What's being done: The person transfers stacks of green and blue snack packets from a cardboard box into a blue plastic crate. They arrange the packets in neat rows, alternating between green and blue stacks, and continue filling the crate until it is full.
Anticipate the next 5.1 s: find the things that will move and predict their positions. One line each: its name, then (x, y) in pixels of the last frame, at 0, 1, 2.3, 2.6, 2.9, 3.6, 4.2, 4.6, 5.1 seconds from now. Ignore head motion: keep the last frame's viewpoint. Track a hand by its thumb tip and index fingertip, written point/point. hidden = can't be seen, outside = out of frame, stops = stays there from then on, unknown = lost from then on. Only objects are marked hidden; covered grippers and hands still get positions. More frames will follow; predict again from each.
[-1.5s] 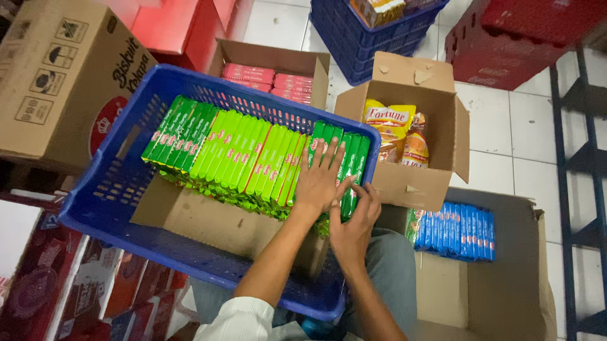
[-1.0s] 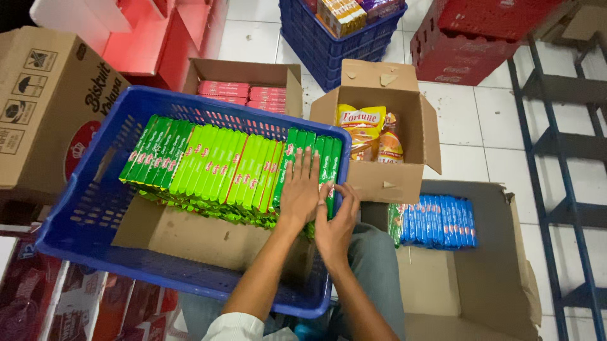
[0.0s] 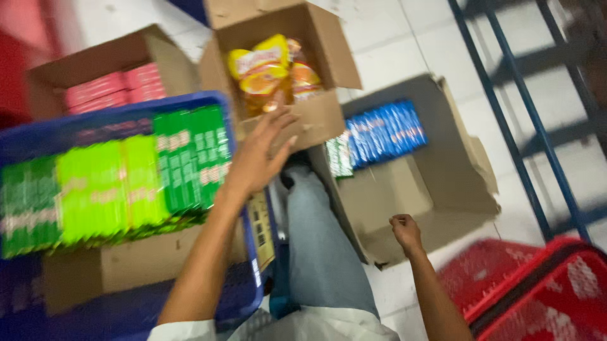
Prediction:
single green Tango wafer packet: (334, 157) (345, 141) (9, 248) (81, 185) (108, 166) (131, 162) (152, 156) stops
left hand: (295, 141)/(299, 118) (297, 147)/(294, 134) (98, 206)/(84, 195) (126, 183)/(130, 177) (141, 163)/(139, 149) (133, 162)/(150, 155) (147, 146)/(148, 142) (187, 141)/(158, 122) (214, 150)/(179, 129)
right hand: (391, 218)/(394, 216) (340, 169)/(351, 171) (131, 262)/(105, 228) (174, 222)/(175, 200) (181, 213)/(183, 197) (182, 215)/(181, 200) (184, 215)/(183, 200) (190, 214)/(189, 202) (208, 209)/(207, 203)

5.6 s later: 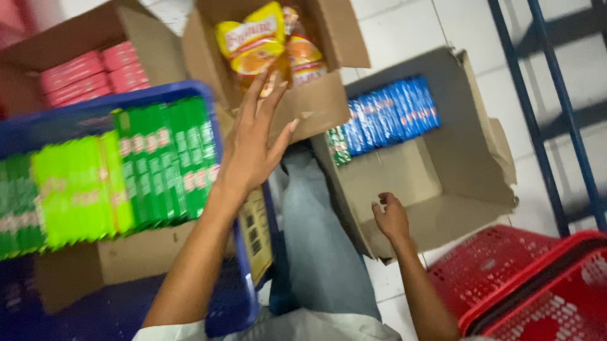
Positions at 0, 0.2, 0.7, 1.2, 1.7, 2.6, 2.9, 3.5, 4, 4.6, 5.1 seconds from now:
stack of green Tango wafer packets: (338, 145) (338, 145) (345, 131) (347, 127) (349, 125) (369, 189) (265, 324) outside (62, 252) (107, 168) (95, 167)
left hand: (295, 124)/(287, 84) (321, 147)/(324, 119) (314, 147)/(311, 124) (317, 144)/(314, 121) (318, 140)/(313, 119) (338, 213)/(335, 145) (300, 322)/(282, 209) (95, 320)/(89, 274) (69, 239)/(55, 234) (126, 164)/(86, 151) (94, 157)/(74, 146)
right hand: (373, 203)/(380, 196) (374, 208)/(377, 211) (347, 150)/(345, 150) (331, 152)/(357, 149) (332, 154)/(358, 139) (386, 194)/(390, 137) (299, 253)/(275, 191) (141, 230)/(117, 196) (171, 221)/(130, 195) (165, 221)/(124, 195) (155, 227)/(127, 181)

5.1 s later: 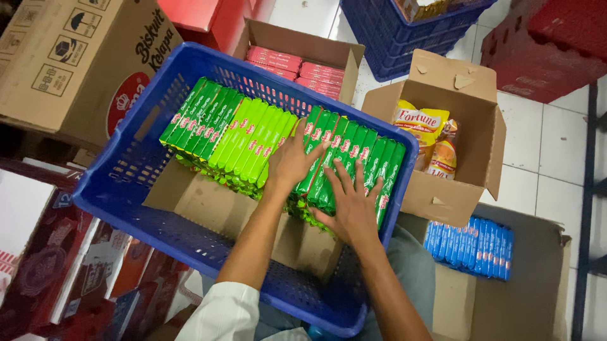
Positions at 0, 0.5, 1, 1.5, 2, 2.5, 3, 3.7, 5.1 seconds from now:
stack of blue Tango wafer packets: hidden hidden hidden hidden (427, 235) (427, 235) (424, 227) (441, 285) (259, 143)
left hand: (327, 141)/(305, 121) (329, 141)/(315, 116) (350, 157)/(344, 131) (418, 196)/(424, 165) (474, 222)/(477, 207) (460, 225)/(461, 209) (457, 224)/(460, 208) (462, 241)/(469, 230) (264, 164)/(231, 126)
right hand: (311, 210)/(323, 167) (308, 206)/(328, 166) (344, 182)/(364, 155) (436, 255)/(442, 241) (427, 323)/(431, 317) (415, 244)/(440, 237) (428, 232)/(443, 222) (449, 291)/(480, 281) (319, 215)/(325, 185)

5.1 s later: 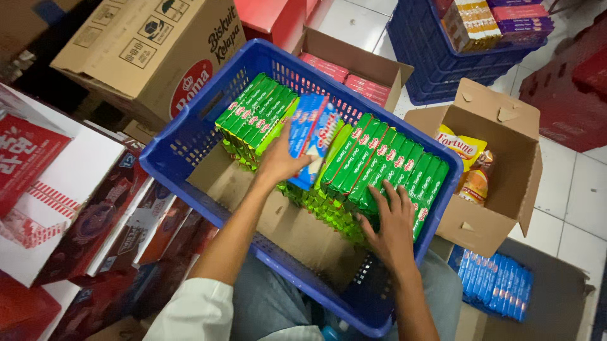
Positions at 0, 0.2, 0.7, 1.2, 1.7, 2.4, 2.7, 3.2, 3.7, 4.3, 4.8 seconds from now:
stack of blue Tango wafer packets: (311, 140) (326, 139) (339, 131) (337, 136) stops
stack of blue Tango wafer packets: hidden hidden hidden hidden hidden (436, 263) (436, 263) (458, 260) (451, 268) (487, 297) (458, 236)
left hand: (316, 160)/(289, 119) (327, 145)/(316, 122) (343, 151)/(332, 122) (373, 161)/(350, 129) (387, 168)/(357, 135) (490, 248)/(505, 226) (482, 247)/(494, 226) (462, 239)/(477, 222) (481, 242)/(493, 226) (489, 255)/(495, 242) (452, 267)/(440, 215)
right hand: (359, 216)/(369, 188) (359, 216)/(369, 188) (359, 214)/(370, 185) (358, 216)/(370, 186) (380, 210)/(387, 186) (445, 319)/(449, 320) (447, 305)/(459, 309) (448, 273)/(471, 272) (452, 268)/(465, 273) (501, 313)/(495, 295) (452, 262)/(472, 233)

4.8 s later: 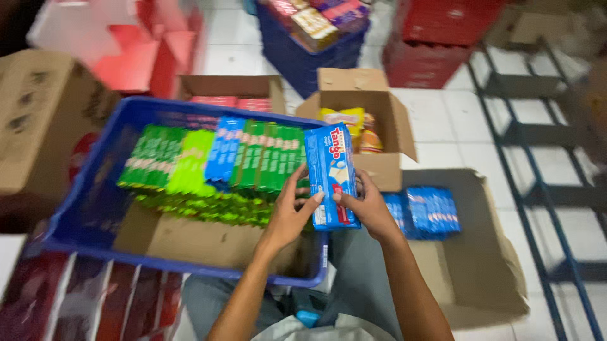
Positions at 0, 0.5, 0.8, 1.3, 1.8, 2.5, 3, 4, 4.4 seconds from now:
stack of blue Tango wafer packets: (332, 176) (202, 187) (185, 187) (161, 174) (192, 140) (202, 139) stops
left hand: (322, 194)/(304, 165) (218, 182)/(180, 174) (209, 191)/(162, 177) (171, 180)/(123, 170) (197, 160)/(170, 125) (206, 139)/(202, 126) (225, 140)/(213, 124) (276, 152)/(259, 134) (372, 164)/(379, 144)
right hand: (332, 195)/(343, 170) (213, 235)/(208, 187) (202, 215)/(185, 181) (227, 194)/(218, 166) (232, 194)/(223, 169) (236, 195)/(222, 165) (231, 186)/(232, 165) (328, 158)/(330, 142) (400, 280)/(403, 277)

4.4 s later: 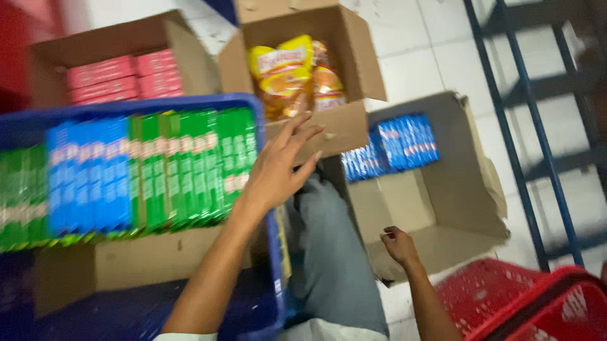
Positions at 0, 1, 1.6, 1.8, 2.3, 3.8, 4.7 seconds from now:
stack of blue Tango wafer packets: (374, 157) (428, 100) (415, 120) (422, 134) (403, 202) outside outside
left hand: (320, 157)/(325, 127) (292, 194)/(295, 167) (321, 176)/(317, 157) (328, 171)/(326, 153) (341, 210)/(337, 169) (33, 282)/outside (34, 191)/outside
right hand: (382, 236)/(384, 230) (376, 156)/(402, 144) (376, 153)/(391, 156) (385, 162)/(387, 164) (373, 190)/(385, 168) (92, 245)/(73, 202) (119, 238)/(67, 201)

